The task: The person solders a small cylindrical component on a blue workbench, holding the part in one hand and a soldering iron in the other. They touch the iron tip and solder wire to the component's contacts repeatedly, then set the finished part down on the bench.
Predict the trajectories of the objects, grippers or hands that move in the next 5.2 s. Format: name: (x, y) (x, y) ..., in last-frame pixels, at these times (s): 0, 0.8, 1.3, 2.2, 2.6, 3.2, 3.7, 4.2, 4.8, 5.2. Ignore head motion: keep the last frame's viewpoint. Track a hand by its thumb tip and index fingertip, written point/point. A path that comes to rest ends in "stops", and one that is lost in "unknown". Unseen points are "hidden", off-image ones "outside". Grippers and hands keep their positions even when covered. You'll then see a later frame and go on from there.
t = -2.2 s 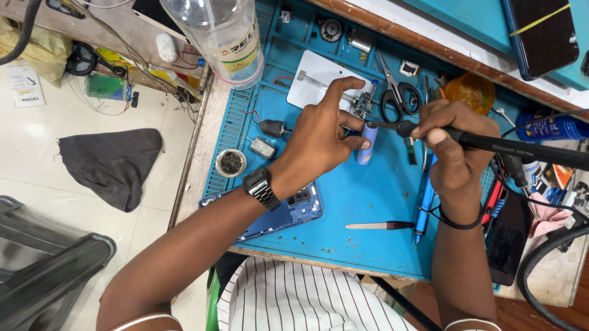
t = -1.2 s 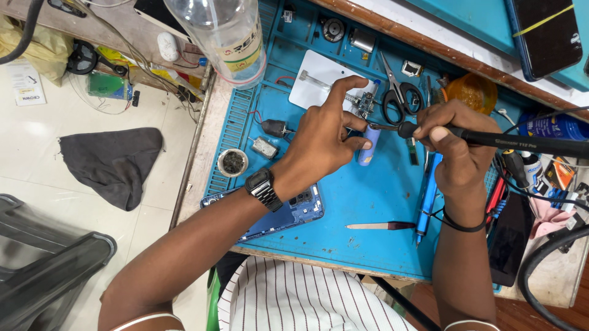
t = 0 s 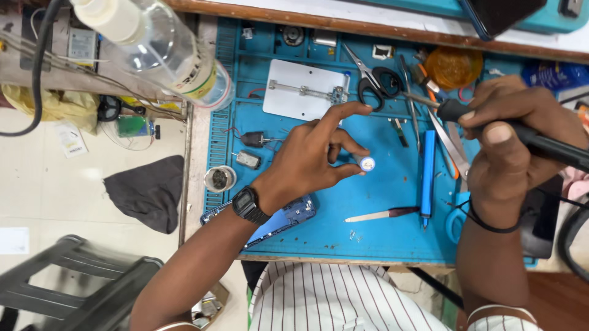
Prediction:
lavender cylindrical battery: (364, 163) (380, 161) (380, 159) (380, 174) (379, 166) (376, 178) stops
black soldering iron: (525, 137) (539, 151) (529, 152) (534, 161) (541, 161) (536, 177) (510, 241) (514, 234) (505, 236) (503, 237)
left hand: (364, 175)/(366, 107) (372, 174)/(388, 126) (376, 172)/(391, 128) (380, 184)/(392, 149) (376, 180)/(390, 138) (372, 192)/(386, 150) (374, 199)/(384, 169) (378, 199)/(379, 178) stops
right hand: (494, 131)/(478, 123) (530, 137)/(497, 153) (518, 137)/(489, 152) (518, 147)/(489, 160) (531, 147)/(496, 159) (507, 165)/(483, 168) (463, 231)/(454, 212) (453, 211)/(462, 201) (437, 206)/(448, 202) (432, 207)/(445, 202)

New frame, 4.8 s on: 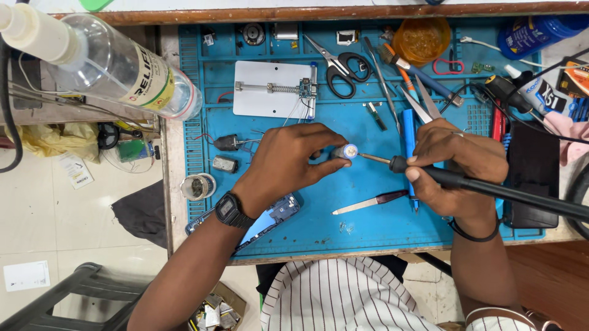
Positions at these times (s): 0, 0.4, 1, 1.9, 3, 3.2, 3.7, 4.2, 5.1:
black soldering iron: (479, 186) (477, 187) (482, 184) (485, 187) (484, 199) (484, 201) (477, 200) (476, 201) (479, 209)
left hand: (346, 167)/(342, 145) (346, 170)/(344, 147) (347, 172)/(346, 149) (348, 173)/(349, 151) stops
right hand: (404, 166)/(418, 161) (401, 168)/(414, 161) (405, 168)/(416, 163) (408, 171)/(418, 168) (408, 179)/(418, 172) (406, 179)/(415, 173) (402, 178)/(413, 172) (405, 178)/(411, 172) (407, 183)/(417, 175)

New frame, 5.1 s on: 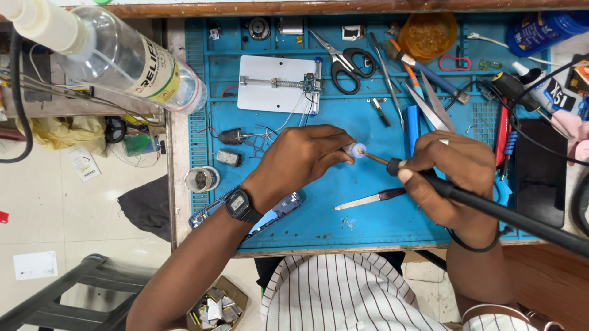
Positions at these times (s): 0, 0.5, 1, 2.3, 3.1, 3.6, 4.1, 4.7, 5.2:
lavender cylindrical battery: (355, 150) (353, 149) (346, 139) (343, 140) (345, 142) (346, 142) (343, 144) stops
black soldering iron: (476, 202) (483, 202) (525, 175) (501, 188) (516, 193) (511, 188) (496, 188) (483, 193) (488, 197)
left hand: (348, 160)/(351, 145) (349, 157)/(352, 140) (351, 150)/(354, 132) (362, 165)/(357, 147) (360, 168)/(355, 144) (359, 165)/(354, 144) (352, 169)/(346, 148) (350, 183)/(343, 156) (340, 188)/(338, 155)
right hand: (404, 176)/(414, 168) (418, 168)/(430, 165) (475, 130)/(501, 128) (450, 142)/(469, 131) (458, 143)/(480, 132) (454, 141)/(476, 131) (442, 143)/(463, 132) (434, 145)/(454, 139) (435, 154)/(455, 149)

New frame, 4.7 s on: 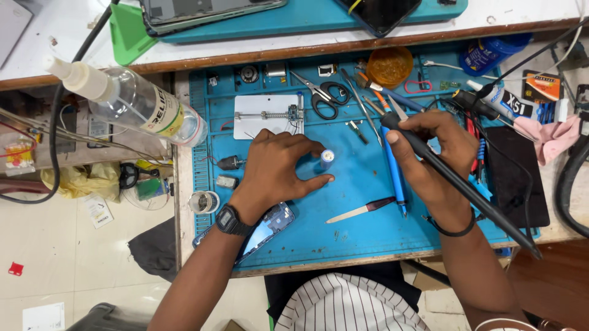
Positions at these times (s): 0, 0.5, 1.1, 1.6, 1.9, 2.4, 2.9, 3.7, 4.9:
black soldering iron: (440, 168) (445, 172) (440, 174) (437, 164) (528, 142) outside outside outside (490, 182)
small white solder paste jar: (204, 201) (204, 201) (204, 201) (204, 201) (204, 201) (204, 201) (204, 201) (204, 201) (230, 185)
left hand: (328, 179)/(319, 155) (316, 180)/(312, 151) (285, 146)/(289, 138) (299, 134)/(303, 140) (302, 142)/(304, 147) (318, 133)/(314, 128) (332, 159)/(326, 128) (321, 159)/(315, 108) (240, 178)/(212, 158)
right hand: (390, 131)/(408, 125) (392, 138)/(411, 134) (389, 139)/(408, 136) (389, 134)/(412, 127) (505, 120)/(501, 95) outside/(571, 112) outside outside/(587, 178) (465, 149)/(471, 137)

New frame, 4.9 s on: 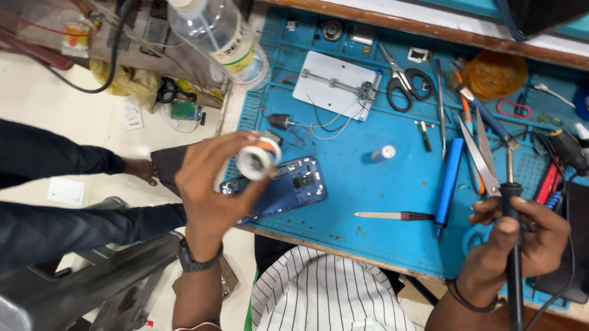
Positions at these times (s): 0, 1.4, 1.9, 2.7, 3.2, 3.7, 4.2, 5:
black soldering iron: (514, 262) (508, 260) (517, 262) (520, 248) (514, 251) (514, 246) (507, 251) (508, 253)
small white solder paste jar: (258, 158) (234, 147) (242, 145) (242, 145) (242, 145) (242, 153) (318, 211) (336, 237)
left hand: (271, 168)/(252, 143) (249, 161)/(230, 139) (207, 181)/(200, 170) (220, 211)/(220, 209) (243, 168)/(215, 140) (252, 162)/(224, 154) (339, 229)/(295, 204) (355, 250)/(320, 226)
right hand: (504, 221)/(516, 208) (494, 232)/(503, 214) (501, 233)/(478, 224) (505, 236)/(490, 225) (496, 234)/(505, 214) (494, 226)/(507, 208) (487, 227)/(498, 211) (488, 229)/(499, 213)

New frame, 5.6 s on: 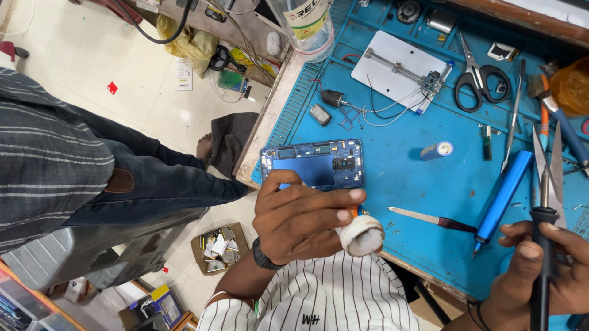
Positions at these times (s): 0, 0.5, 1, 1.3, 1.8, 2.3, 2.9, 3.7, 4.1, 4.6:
black soldering iron: (541, 280) (538, 282) (538, 282) (539, 287) (529, 313) (518, 313) (504, 313) (456, 310) stops
small white solder paste jar: (360, 230) (354, 230) (355, 224) (361, 204) (385, 191) (378, 213) (356, 207) (353, 215) (352, 218) (348, 217)
left hand: (365, 223)/(343, 213) (370, 240)/(337, 207) (369, 215)/(342, 198) (365, 222)/(363, 175) (387, 208)/(403, 171) (382, 218)/(400, 199) (352, 176)/(371, 198) (348, 188)/(367, 206) (346, 190)/(367, 208) (339, 186)/(361, 206)
right hand: (520, 255)/(540, 238) (520, 253)/(537, 238) (517, 252)/(538, 237) (521, 253)/(536, 241) (487, 281)/(505, 266) (471, 288)/(478, 268) (452, 279)/(463, 262) (395, 260)/(406, 248) (392, 262)/(402, 251) (391, 265)/(400, 249)

